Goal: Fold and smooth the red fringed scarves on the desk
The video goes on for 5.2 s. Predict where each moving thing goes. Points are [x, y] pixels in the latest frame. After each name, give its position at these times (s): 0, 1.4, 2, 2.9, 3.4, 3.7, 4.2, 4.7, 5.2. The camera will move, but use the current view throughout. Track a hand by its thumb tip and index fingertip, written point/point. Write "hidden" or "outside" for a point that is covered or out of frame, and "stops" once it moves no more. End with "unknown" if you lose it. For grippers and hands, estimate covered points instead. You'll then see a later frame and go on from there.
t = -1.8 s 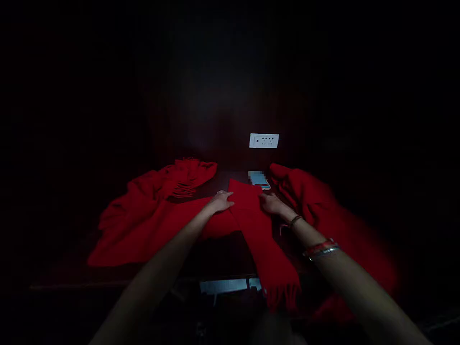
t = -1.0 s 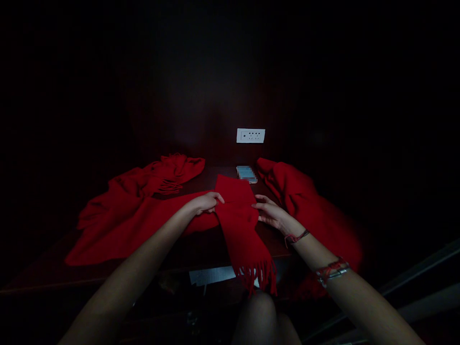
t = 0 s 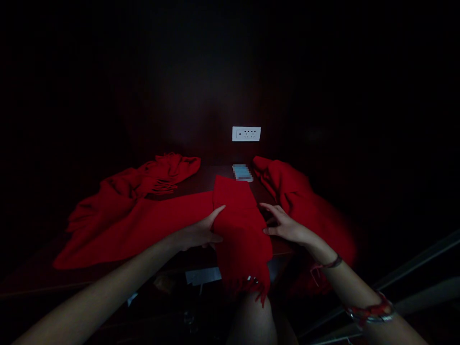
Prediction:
red fringed scarf: [234, 220] [230, 214] [231, 213] [232, 214] [232, 212] stops
left hand: [225, 238]/[222, 206] [224, 195]/[221, 186] [224, 198]/[216, 190] unknown
right hand: [266, 231]/[258, 205] [252, 186]/[251, 183] [233, 193]/[232, 187] [224, 178]/[225, 179] [226, 170]/[228, 168] [228, 169]/[226, 166] [226, 169]/[224, 167] [223, 179]/[222, 181] [228, 177]/[228, 173]

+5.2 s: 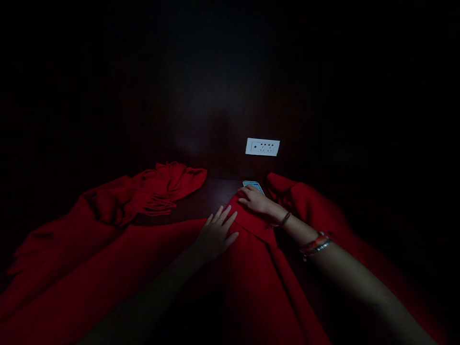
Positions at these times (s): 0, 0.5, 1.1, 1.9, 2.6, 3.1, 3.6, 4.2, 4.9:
red fringed scarf: [243, 245] [244, 254] [246, 260] [250, 256] [246, 253] [246, 255] [237, 248] [232, 250] [235, 260]
left hand: [237, 233]/[234, 213] [236, 235]/[235, 217] [244, 233]/[247, 221] [241, 229]/[238, 211] [228, 226]/[231, 211] [234, 229]/[237, 215] [231, 242]/[218, 221] [229, 246]/[224, 219] [228, 246]/[222, 223]
right hand: [239, 200]/[239, 193] [267, 237]/[266, 222] [282, 257]/[278, 250] [286, 250]/[277, 248] [288, 256]/[273, 245] [274, 248]/[277, 246] [238, 199]/[240, 199] [241, 192]/[239, 191] [268, 257]/[259, 238]

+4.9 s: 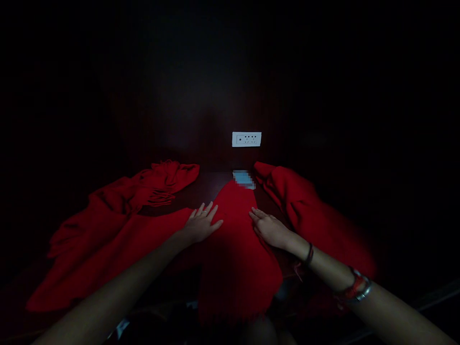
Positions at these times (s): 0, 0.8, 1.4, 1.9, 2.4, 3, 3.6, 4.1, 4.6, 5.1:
left hand: [222, 222]/[217, 207] [251, 210]/[250, 210] [248, 221]/[253, 207] [247, 220]/[249, 207] [219, 219]/[221, 209] [214, 216]/[217, 214] [223, 217]/[220, 202] [225, 215]/[215, 203] [224, 213]/[212, 202] [224, 213]/[219, 199]
right hand: [254, 225]/[248, 214] [265, 231]/[259, 231] [262, 237]/[263, 243] [267, 250]/[258, 240] [273, 244]/[261, 241] [262, 244]/[256, 242] [241, 223]/[240, 208] [250, 188]/[249, 188] [236, 182]/[236, 182] [239, 178]/[238, 178]

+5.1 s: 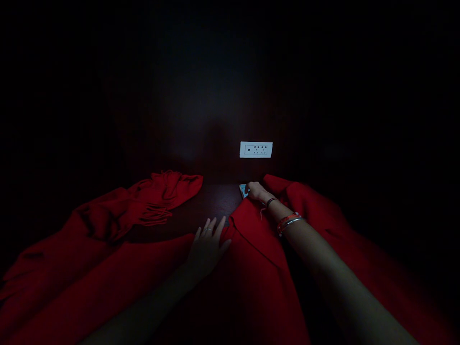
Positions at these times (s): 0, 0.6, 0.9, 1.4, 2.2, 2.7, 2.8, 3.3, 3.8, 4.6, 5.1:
red fringed scarf: [237, 253] [238, 255] [238, 261] [238, 265] [242, 258] [243, 257] [242, 261] [220, 272] [217, 275] [223, 268] [230, 266]
left hand: [229, 239]/[223, 219] [229, 239]/[227, 225] [228, 239]/[225, 223] [230, 239]/[229, 220] [233, 241]/[237, 227] [232, 239]/[228, 221] [232, 238]/[226, 218] [150, 237]/[146, 213] [143, 220]/[144, 194] [171, 237]/[171, 214] [212, 192]/[216, 173]
right hand: [247, 194]/[246, 193] [234, 213]/[231, 210] [244, 218]/[239, 205] [255, 258]/[249, 237] [268, 217]/[270, 220] [262, 215]/[261, 207] [246, 232]/[246, 213] [240, 243]/[237, 218] [242, 236]/[236, 221] [242, 238]/[239, 211] [247, 229]/[253, 193]

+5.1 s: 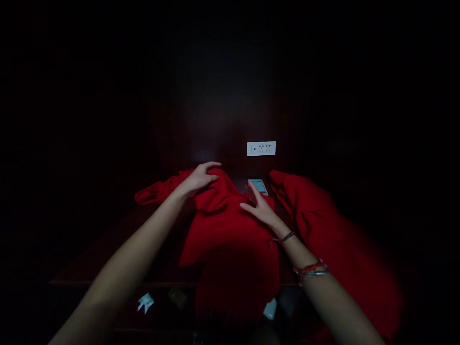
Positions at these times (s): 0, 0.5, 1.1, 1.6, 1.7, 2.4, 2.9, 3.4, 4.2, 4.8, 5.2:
red fringed scarf: [230, 228] [238, 229] [244, 229] [261, 232] [259, 233] [267, 236] [262, 237] [245, 227] [243, 229] [241, 228] [239, 222]
left hand: [218, 179]/[222, 167] [221, 192]/[223, 187] [210, 192]/[215, 192] [222, 198]/[228, 199] [229, 199]/[236, 199] [235, 207]/[242, 205] [231, 212]/[235, 202] [205, 209]/[209, 198] [210, 206]/[213, 203] [208, 205]/[214, 202] [218, 209]/[221, 202]
right hand: [242, 205]/[249, 181] [275, 188]/[281, 177] [269, 182]/[267, 175] unknown

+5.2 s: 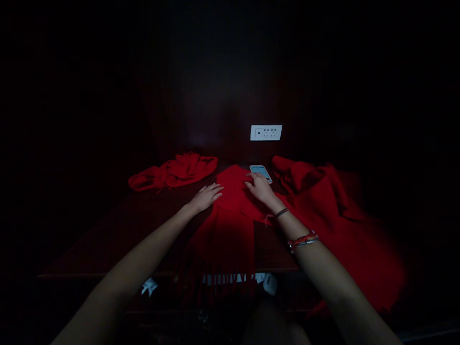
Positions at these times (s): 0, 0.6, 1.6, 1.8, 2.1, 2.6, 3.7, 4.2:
red fringed scarf: [243, 209] [244, 208] [242, 207] [236, 205] [233, 205] [232, 204] [240, 206] [239, 201]
left hand: [221, 195]/[224, 189] [217, 211]/[224, 192] [214, 205]/[220, 188] [213, 201]/[217, 183] [215, 202]/[210, 177] [216, 194]/[216, 175] [210, 208]/[226, 194] [206, 214]/[224, 203]
right hand: [245, 185]/[245, 180] [244, 203]/[243, 194] [249, 197]/[244, 192] [237, 173]/[232, 170] [219, 169]/[215, 166] [235, 190]/[234, 187] [255, 201]/[256, 194] [271, 189]/[264, 190]

